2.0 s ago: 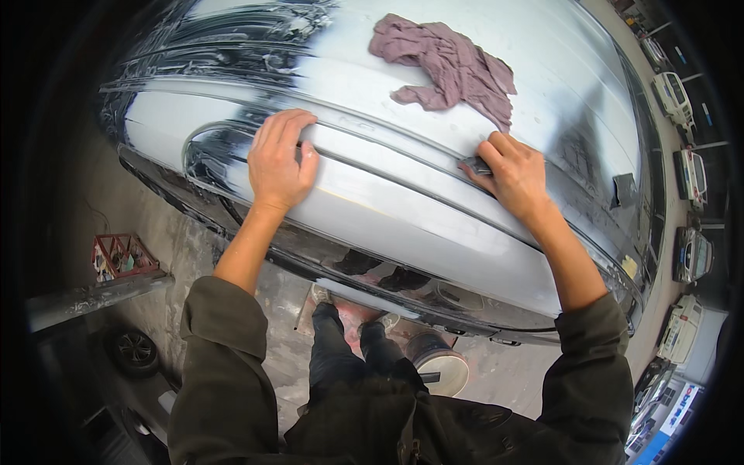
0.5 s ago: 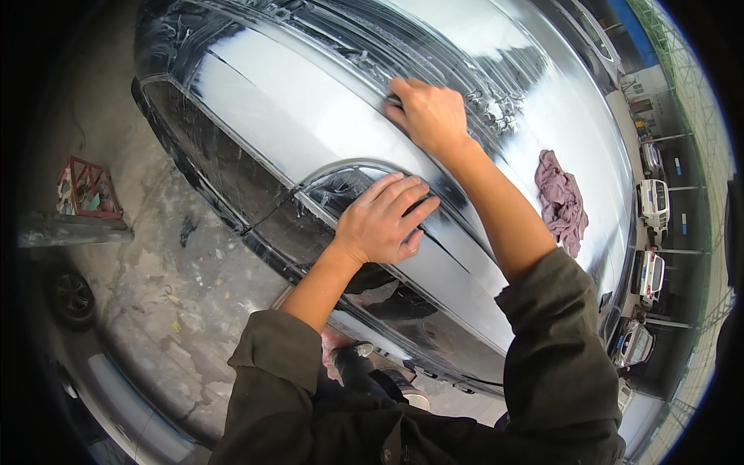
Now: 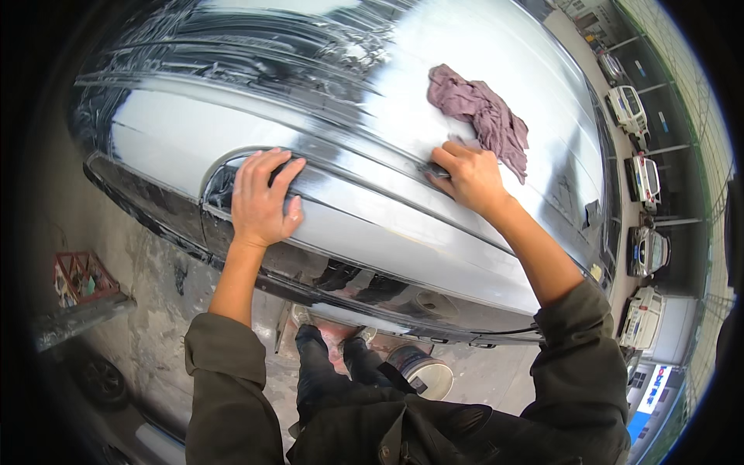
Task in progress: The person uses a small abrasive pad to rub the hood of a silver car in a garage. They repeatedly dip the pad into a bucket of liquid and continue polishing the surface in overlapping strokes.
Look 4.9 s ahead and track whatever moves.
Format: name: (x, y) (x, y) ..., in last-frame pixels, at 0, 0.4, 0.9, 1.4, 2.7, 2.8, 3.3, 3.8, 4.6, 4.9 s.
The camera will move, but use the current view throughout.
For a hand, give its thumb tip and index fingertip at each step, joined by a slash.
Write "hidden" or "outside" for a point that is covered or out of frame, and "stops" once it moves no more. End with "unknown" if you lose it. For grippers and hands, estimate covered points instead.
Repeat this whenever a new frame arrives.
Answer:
dark gray abrasive pad: (439, 170) (549, 246) (453, 214) (438, 207) (538, 241) (536, 240) (541, 242) (399, 159) (373, 142) (384, 147)
left hand: (294, 197)/(299, 160) (276, 199)/(279, 161) (268, 199)/(271, 161) (261, 189)/(266, 152) (305, 159)/(307, 137) (307, 159)/(309, 137) (313, 159)/(314, 138) (337, 169)/(337, 150) (343, 173)/(332, 146) (330, 169)/(321, 143)
right hand: (426, 174)/(434, 162) (537, 242)/(547, 243) (432, 217)/(433, 198) (418, 216)/(423, 187) (540, 242)/(542, 241) (539, 241)/(540, 240) (541, 243)/(543, 239) (405, 159)/(411, 159) (380, 146)/(381, 141) (392, 152)/(393, 146)

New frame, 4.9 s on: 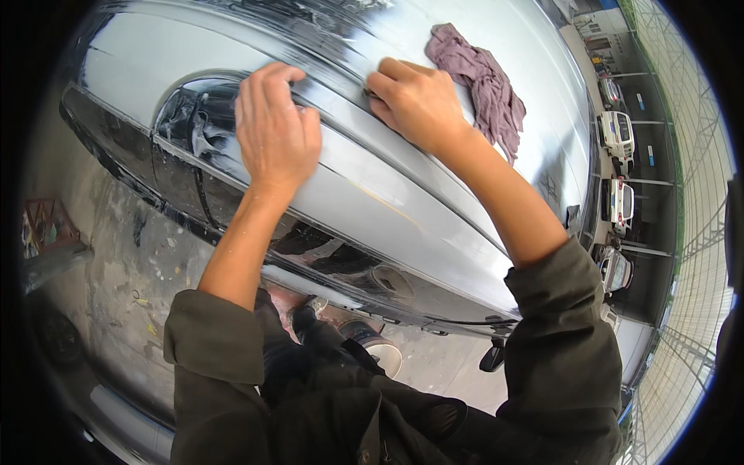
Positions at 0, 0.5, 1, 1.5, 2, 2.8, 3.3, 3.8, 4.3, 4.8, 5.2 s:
dark gray abrasive pad: (371, 92) (534, 248) (550, 288) (519, 323) (529, 307) (534, 222) (522, 230) (526, 233) (546, 252) (529, 259) (539, 242)
left hand: (304, 103)/(300, 70) (277, 91)/(280, 64) (401, 151)/(403, 119) (513, 224)/(520, 210) (468, 172)/(472, 153) (470, 175)/(468, 155) (477, 180)/(476, 160) (479, 184)/(478, 168) (479, 188)/(481, 168) (526, 223)/(518, 218) (443, 162)/(438, 153)
right hand: (379, 99)/(382, 93) (532, 254)/(535, 247) (572, 272)/(567, 269) (527, 301)/(532, 291) (542, 292)/(534, 287) (522, 224)/(538, 214) (520, 228)/(524, 228) (521, 225)/(524, 227) (537, 230)/(541, 223) (529, 232)/(526, 217) (529, 237)/(531, 233)

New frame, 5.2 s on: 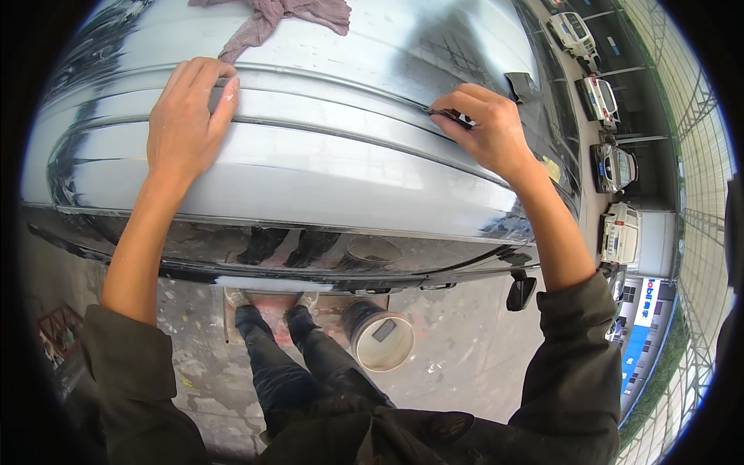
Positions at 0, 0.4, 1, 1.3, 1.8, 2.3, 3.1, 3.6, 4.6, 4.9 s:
dark gray abrasive pad: (456, 117) (437, 115) (436, 115) (376, 94) (362, 90) (360, 95) (502, 148) (440, 118) (488, 150) (513, 154)
left hand: (236, 84)/(230, 79) (228, 89)/(223, 85) (222, 91)/(219, 84) (221, 90)/(220, 83) (215, 93)/(214, 84) (206, 94)/(209, 85) (185, 95)/(191, 88) stops
right hand: (438, 117)/(437, 110) (422, 113)/(420, 106) (421, 111)/(418, 106) (379, 95)/(375, 89) (371, 94)/(372, 88) (334, 87)/(334, 88) (492, 146)/(496, 139) (446, 125)/(456, 122) (493, 152)/(500, 147) (494, 152)/(506, 144)

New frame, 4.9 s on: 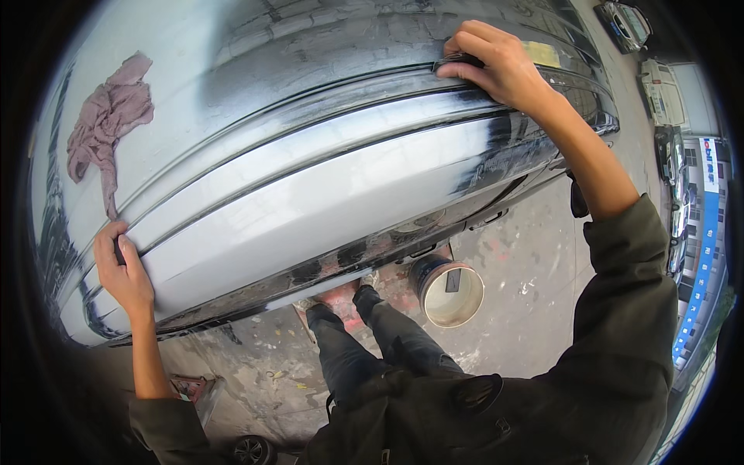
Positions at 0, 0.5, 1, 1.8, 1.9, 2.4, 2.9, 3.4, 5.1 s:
dark gray abrasive pad: (460, 63) (287, 95) (369, 45) (189, 69) (168, 99) (93, 99) (120, 192) (111, 191) (122, 174)
crumpled mauve cloth: (109, 120) (109, 120) (109, 120) (109, 120) (109, 120) (74, 118) stops
left hand: (119, 239)/(118, 226) (128, 233)/(127, 223) (175, 213)/(164, 183) (98, 270)/(93, 247) (94, 274)/(88, 254) (95, 275)/(88, 264) stops
right hand: (432, 74)/(442, 55) (267, 116)/(274, 91) outside/(330, 4) (175, 76)/(179, 65) (157, 110)/(157, 94) (94, 120)/(97, 95) (132, 245)/(112, 188) (118, 246)/(102, 188) (122, 238)/(117, 169)

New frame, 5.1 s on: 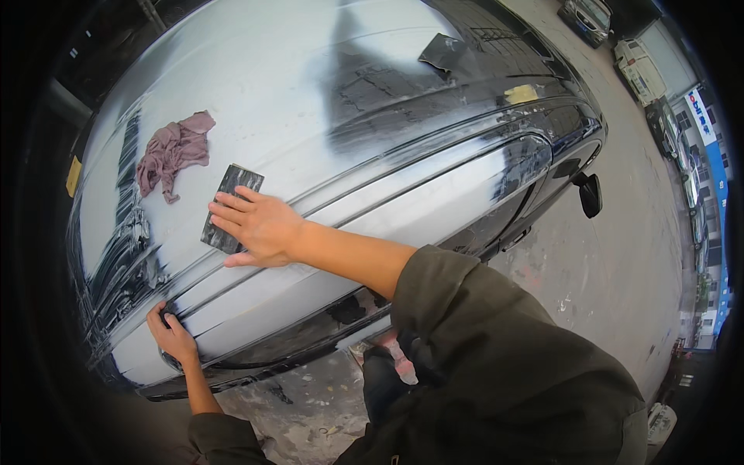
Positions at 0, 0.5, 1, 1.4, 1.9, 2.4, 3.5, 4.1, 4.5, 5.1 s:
dark gray abrasive pad: (232, 208) (367, 125) (492, 84) (417, 106) (447, 105) (473, 98) (414, 116) (335, 140) (281, 189) (297, 155)
left hand: (168, 313)/(163, 303) (305, 188)/(305, 157) (491, 113)/(492, 84) (414, 133)/(425, 104) (445, 132)/(460, 102) (475, 127)/(484, 101) (438, 153)/(422, 111) (372, 161)/(345, 121) (309, 171)/(306, 153) (343, 125)/(319, 87)
right hand: (232, 261)/(224, 205) (426, 146)/(428, 114) (495, 154)/(498, 125) (497, 155)/(500, 125) (501, 154)/(503, 126) (499, 152)/(502, 125) (509, 152)/(507, 124) (514, 148)/(511, 120) (515, 150)/(512, 123) (519, 152)/(515, 125)

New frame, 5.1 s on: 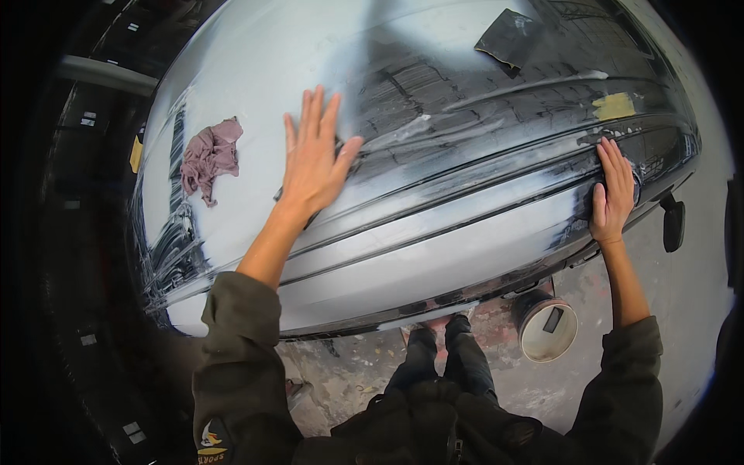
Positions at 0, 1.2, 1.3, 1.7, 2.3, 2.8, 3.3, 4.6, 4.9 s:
dark gray abrasive pad: (317, 177) (332, 165) (337, 179) (358, 165) (311, 184) (277, 200) (294, 196) (270, 196) (419, 125)
left hand: (375, 135)/(348, 88) (375, 124)/(343, 86) (381, 134)/(349, 94) (406, 124)/(373, 80) (480, 111)/(449, 55) (315, 155)/(282, 125) (323, 156)/(288, 122) (299, 158)/(261, 125) (488, 104)/(450, 49)
right hand: (600, 184)/(603, 146) (600, 177)/(601, 138) (601, 178)/(602, 140) (601, 179)/(602, 141) (599, 179)/(599, 141) (605, 179)/(605, 141) (612, 175)/(612, 137) (607, 182)/(608, 144) (603, 178)/(603, 141)

